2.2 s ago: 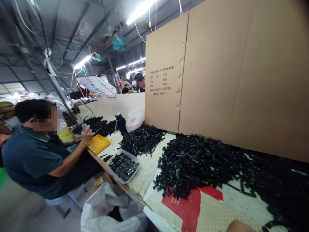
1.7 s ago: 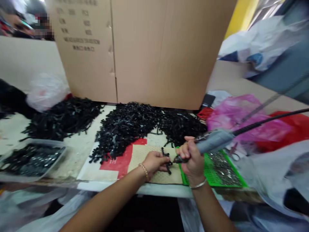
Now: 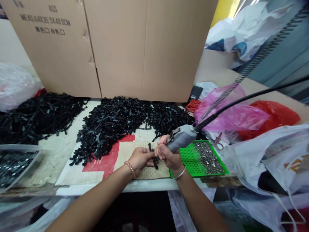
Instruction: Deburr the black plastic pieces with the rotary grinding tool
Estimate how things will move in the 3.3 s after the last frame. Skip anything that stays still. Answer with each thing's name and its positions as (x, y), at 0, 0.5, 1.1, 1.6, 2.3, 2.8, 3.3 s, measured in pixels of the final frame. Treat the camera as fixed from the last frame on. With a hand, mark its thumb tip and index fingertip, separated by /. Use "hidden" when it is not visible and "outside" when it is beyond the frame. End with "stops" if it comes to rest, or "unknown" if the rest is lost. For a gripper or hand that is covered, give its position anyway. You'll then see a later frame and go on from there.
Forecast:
grey corded rotary tool: (179, 140) (228, 129) (214, 127) (213, 127) (191, 132) (184, 132) (183, 133)
left hand: (160, 152)/(154, 157) (160, 157)/(157, 156) stops
right hand: (159, 145)/(158, 144) (211, 123)/(210, 127) (200, 126)/(199, 126) (198, 126)/(197, 128) (173, 131)/(170, 130) (166, 131)/(164, 131) (164, 131)/(163, 131)

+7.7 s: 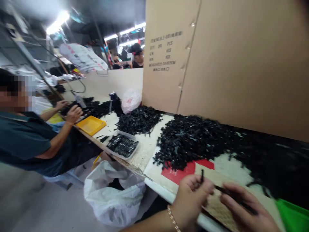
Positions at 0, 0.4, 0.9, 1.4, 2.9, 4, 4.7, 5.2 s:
black plastic strip piece: (202, 178) (202, 177) (217, 188) (219, 189) (179, 176) (229, 210) (215, 212) (225, 223)
black plastic strip piece: (234, 198) (229, 183) (223, 194) (221, 194) (189, 166) (235, 197) (224, 187) (220, 191)
left hand: (214, 182)/(210, 186) (211, 184)/(209, 178) (225, 198)/(229, 207) (228, 197)/(227, 209) (175, 166)/(185, 170) (228, 198)/(233, 204) (215, 197)/(220, 206) (228, 210)/(232, 224)
right hand: (220, 195)/(219, 184) (235, 194)/(221, 181) (236, 206)/(226, 200) (232, 206)/(225, 201) (184, 166)/(188, 158) (239, 204)/(231, 189) (228, 191)/(225, 180) (222, 195)/(217, 182)

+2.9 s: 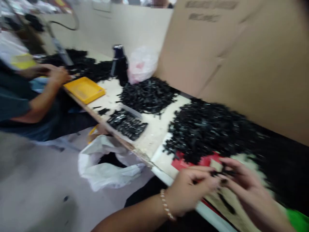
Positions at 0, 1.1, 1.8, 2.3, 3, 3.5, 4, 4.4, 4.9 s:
black plastic strip piece: (223, 193) outside outside outside outside (257, 231) (237, 211) (236, 211) (235, 207)
black plastic strip piece: (225, 174) (281, 223) (276, 214) (270, 218) (273, 221) (263, 210) (244, 211) (245, 206) (248, 206)
left hand: (221, 180)/(229, 186) outside (274, 231)/outside outside outside (283, 230)/(232, 191) (261, 218)/(242, 205) (254, 213)/(237, 201) (249, 208)/(233, 198)
right hand: (220, 175)/(221, 162) outside/(271, 209) (291, 226)/(273, 201) (280, 228)/(262, 202) (285, 231)/(270, 207) (270, 221)/(262, 208) (247, 220)/(241, 204) (258, 214)/(245, 200) (259, 217)/(249, 203)

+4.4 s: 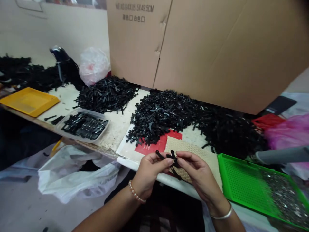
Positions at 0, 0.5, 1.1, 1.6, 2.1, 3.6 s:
grey corded rotary tool: (287, 155) (287, 155) (287, 155) (287, 155) outside outside
black plastic strip piece: (167, 164) (168, 162) (169, 156) (177, 155) (213, 161) (214, 169)
black plastic strip piece: (174, 159) (175, 157) (174, 162) (180, 161) (215, 164) (217, 169)
left hand: (174, 160)/(170, 157) (174, 158)/(170, 156) (174, 155)/(172, 155) (186, 161)/(180, 158) (223, 165)/(214, 161) (226, 175)/(215, 169)
right hand: (179, 160)/(176, 154) (179, 162)/(178, 155) (177, 164)/(175, 156) (192, 172)/(197, 158) (280, 154)/(301, 146) (301, 159)/(294, 155)

